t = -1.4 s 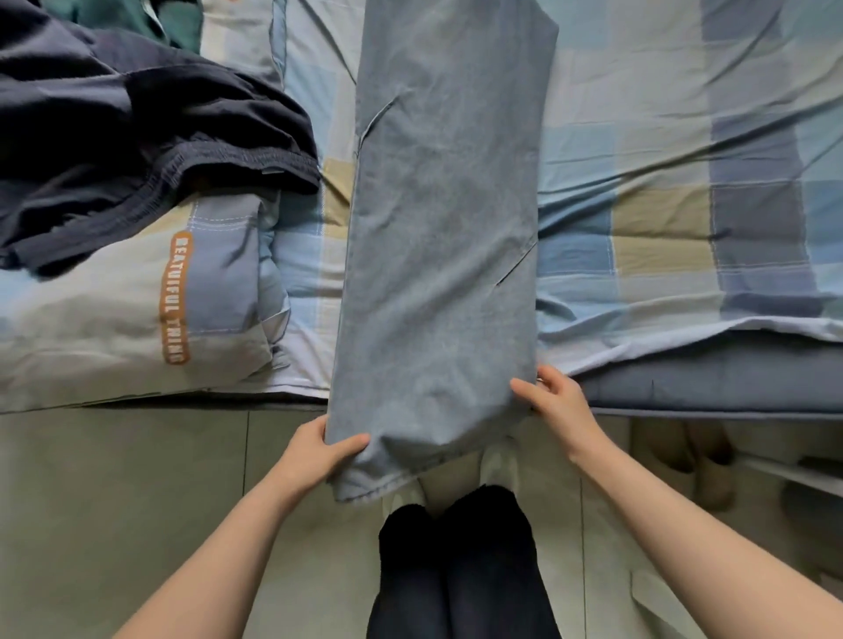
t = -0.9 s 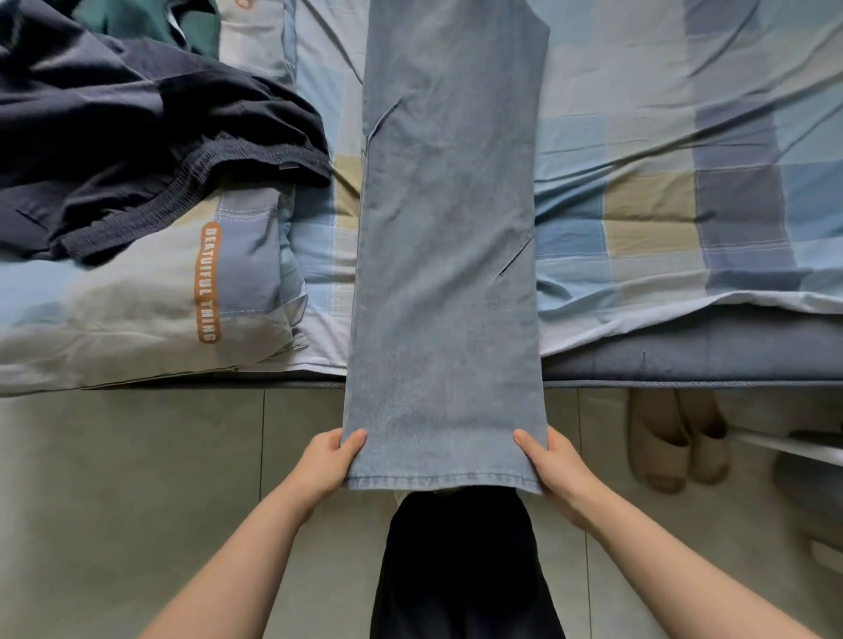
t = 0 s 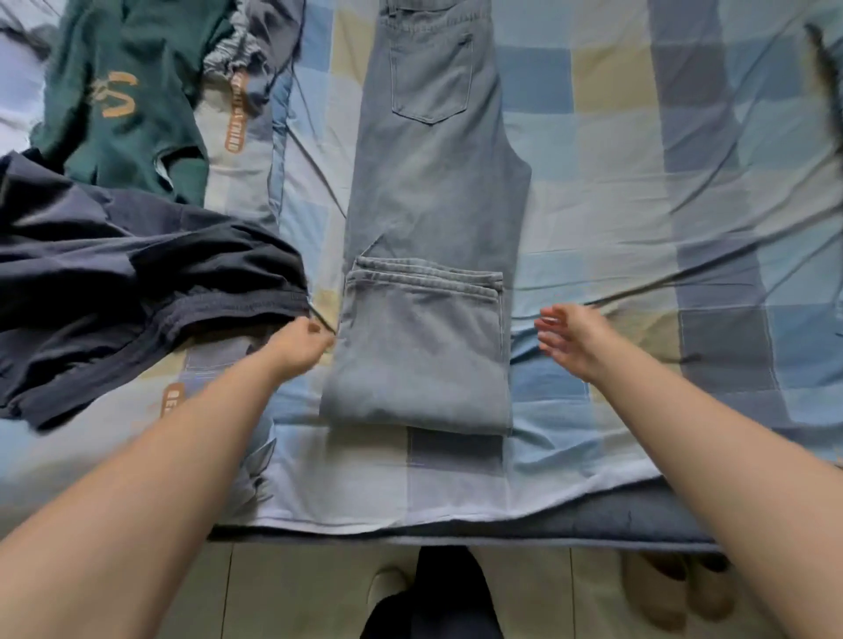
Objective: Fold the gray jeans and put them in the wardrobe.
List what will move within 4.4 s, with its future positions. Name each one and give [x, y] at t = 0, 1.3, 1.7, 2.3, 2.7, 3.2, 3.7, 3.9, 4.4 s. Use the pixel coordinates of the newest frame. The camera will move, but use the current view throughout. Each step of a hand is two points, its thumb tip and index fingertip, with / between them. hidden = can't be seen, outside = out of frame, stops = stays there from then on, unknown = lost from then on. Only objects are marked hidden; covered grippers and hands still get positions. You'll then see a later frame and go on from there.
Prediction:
gray jeans: [432, 224] [435, 304] [426, 298] [432, 245] [431, 244] [423, 298] [423, 305] [428, 299] [410, 284]
left hand: [332, 334]/[327, 346] [329, 546]/[319, 544] [302, 510]/[311, 481] [364, 300]/[356, 302] [355, 347]/[352, 347] [350, 403]/[337, 347] [465, 319]/[457, 307] [441, 367]/[443, 365] [417, 374]/[423, 370]
right hand: [551, 312]/[539, 314] [519, 551]/[516, 553] [547, 534]/[524, 504] [530, 271]/[516, 290] [499, 364]/[497, 367] [496, 426]/[506, 429] [547, 338]/[535, 335] [519, 338]/[519, 332] [470, 332]/[474, 348]

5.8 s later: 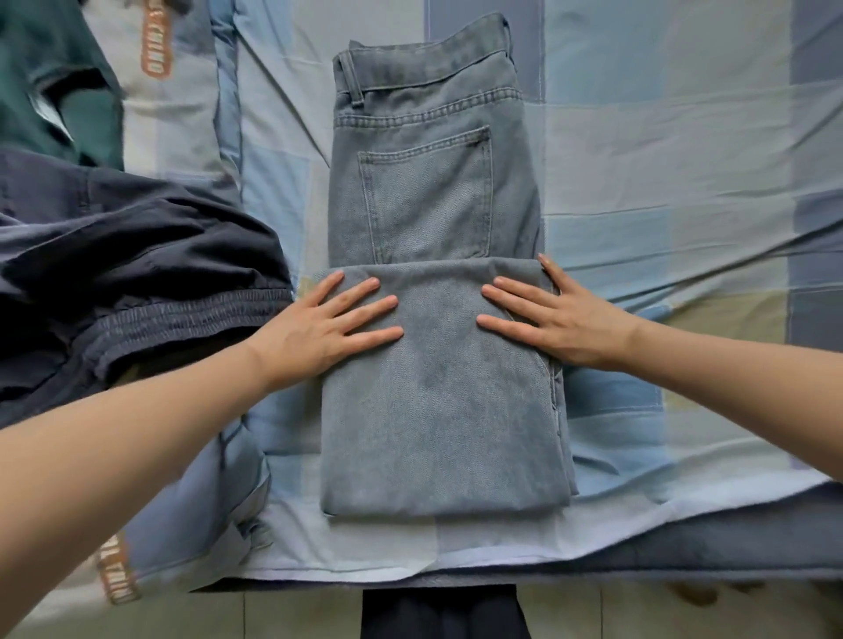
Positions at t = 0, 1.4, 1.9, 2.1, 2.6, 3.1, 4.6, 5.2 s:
gray jeans: [441, 283] [436, 372] [436, 377] [442, 401] hidden hidden hidden hidden
left hand: [348, 336]/[390, 321] [352, 444]/[337, 431] [364, 390]/[325, 371] [358, 402]/[332, 389] outside/[352, 578] unknown
right hand: [534, 323]/[492, 309] [551, 409]/[571, 393] [512, 368]/[564, 348] [531, 365]/[534, 393] outside unknown

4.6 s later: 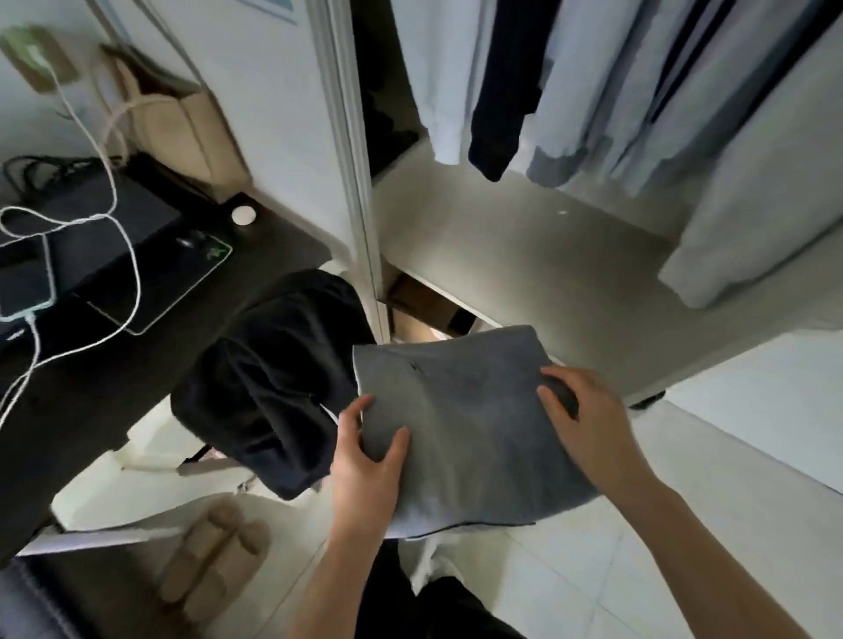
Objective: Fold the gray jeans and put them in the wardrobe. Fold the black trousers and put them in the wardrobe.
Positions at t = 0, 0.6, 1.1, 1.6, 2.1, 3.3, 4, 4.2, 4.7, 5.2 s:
gray jeans: [468, 428] [511, 321] [543, 286] [553, 277] [571, 288] [539, 282] stops
black trousers: [274, 379] [274, 379] [274, 379] [274, 379] [274, 379] [274, 379] [348, 389] [353, 378] [300, 327] [266, 453]
left hand: [406, 431]/[376, 397] [469, 324]/[466, 284] [491, 314]/[507, 280] [499, 308]/[523, 288] [503, 331]/[532, 301] [380, 332]/[392, 305] [214, 357]/[195, 394] [198, 355]/[195, 384] [195, 386]/[172, 363] [1, 567]/outside
right hand: [540, 390]/[538, 374] [560, 335]/[577, 318] [559, 355]/[572, 311] [566, 341]/[561, 304] [574, 355]/[581, 320] [424, 330]/[429, 283] [200, 336]/[246, 308] [212, 333]/[254, 320] [202, 203]/[213, 231] [108, 554]/[113, 514]

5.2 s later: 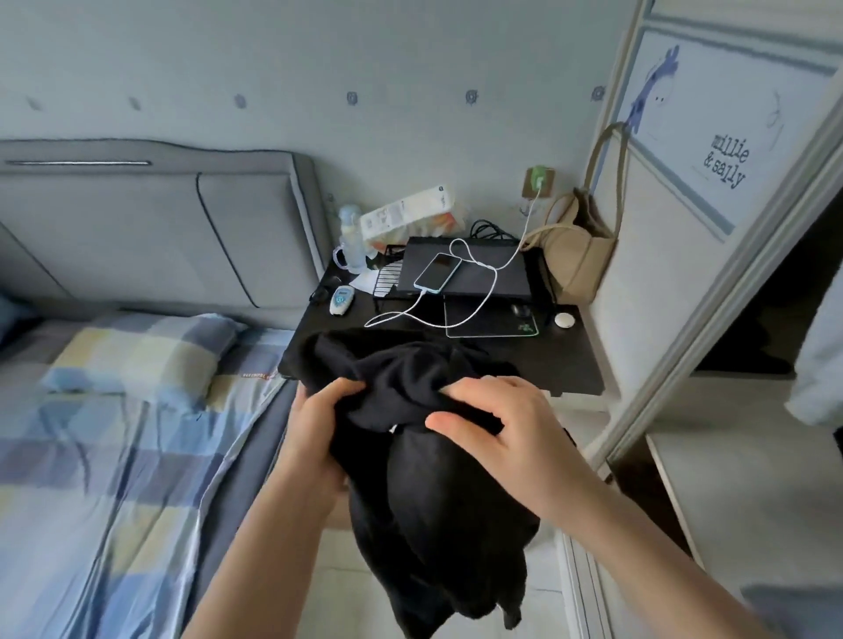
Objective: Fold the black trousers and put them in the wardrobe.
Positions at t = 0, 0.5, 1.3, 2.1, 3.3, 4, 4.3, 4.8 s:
black trousers: [428, 468] [214, 521] outside [102, 478] outside outside outside outside
left hand: [369, 387]/[366, 369] [26, 524]/outside outside outside outside outside outside outside
right hand: [424, 420]/[425, 409] outside/[39, 427] outside outside outside outside outside outside

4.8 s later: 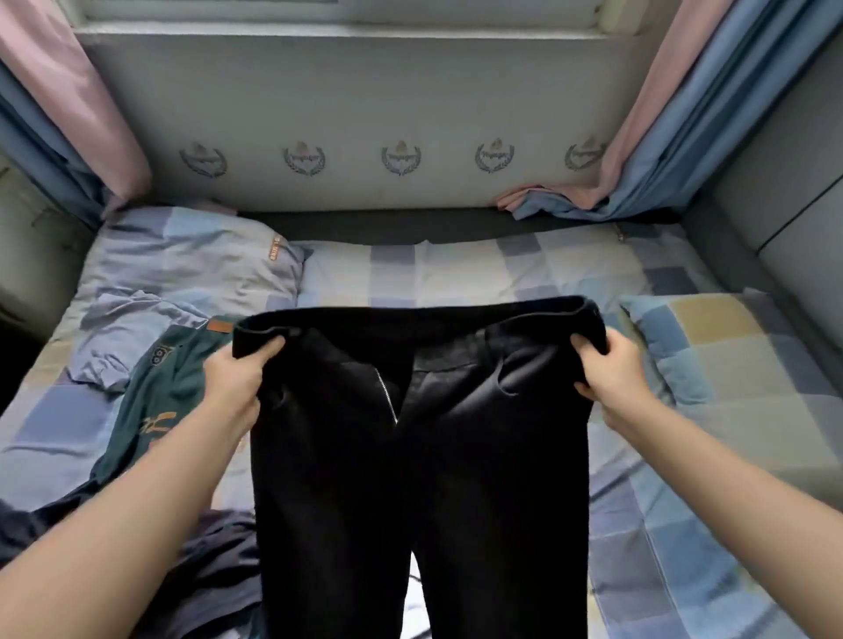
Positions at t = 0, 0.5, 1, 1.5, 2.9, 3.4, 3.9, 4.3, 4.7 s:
black trousers: [419, 514] [413, 466] [413, 466] [410, 449] [411, 459] [417, 494] [425, 529] [408, 516] [400, 500]
left hand: [284, 342]/[277, 337] [374, 409]/[353, 377] [382, 446]/[372, 415] [381, 447]/[371, 416] [393, 431]/[385, 406] [410, 544]/[409, 507] [456, 544]/[453, 538] [457, 523]/[450, 533] [448, 529]/[453, 525]
right hand: [576, 332]/[574, 342] [460, 402]/[463, 384] [421, 374]/[416, 372] [389, 352]/[388, 358] [437, 397]/[434, 378] [508, 522]/[525, 512] [509, 568]/[508, 540] [491, 514]/[483, 522] [477, 415]/[472, 413]

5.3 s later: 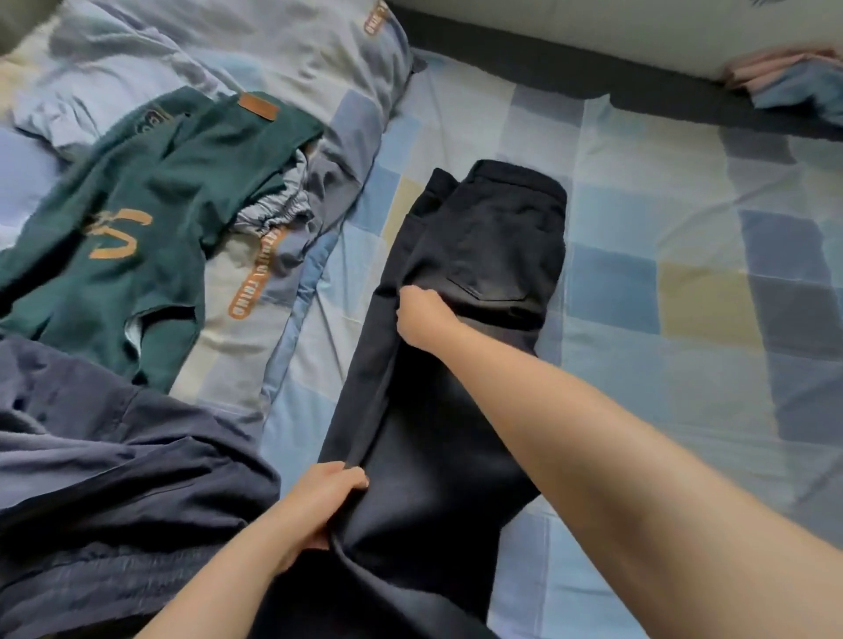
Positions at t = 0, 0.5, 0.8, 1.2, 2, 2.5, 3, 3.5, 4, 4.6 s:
black trousers: [441, 428] [433, 441] [425, 435] [429, 442] [411, 465] [406, 535] [381, 575] [361, 608] outside outside
left hand: [369, 490]/[365, 494] [367, 403]/[366, 411] [348, 401]/[337, 418] [361, 436]/[350, 436] [348, 487]/[328, 485] outside outside outside outside outside
right hand: [412, 315]/[406, 312] [406, 275]/[403, 279] [433, 274]/[388, 243] [550, 353]/[538, 375] [582, 447]/[582, 455] outside outside outside outside outside

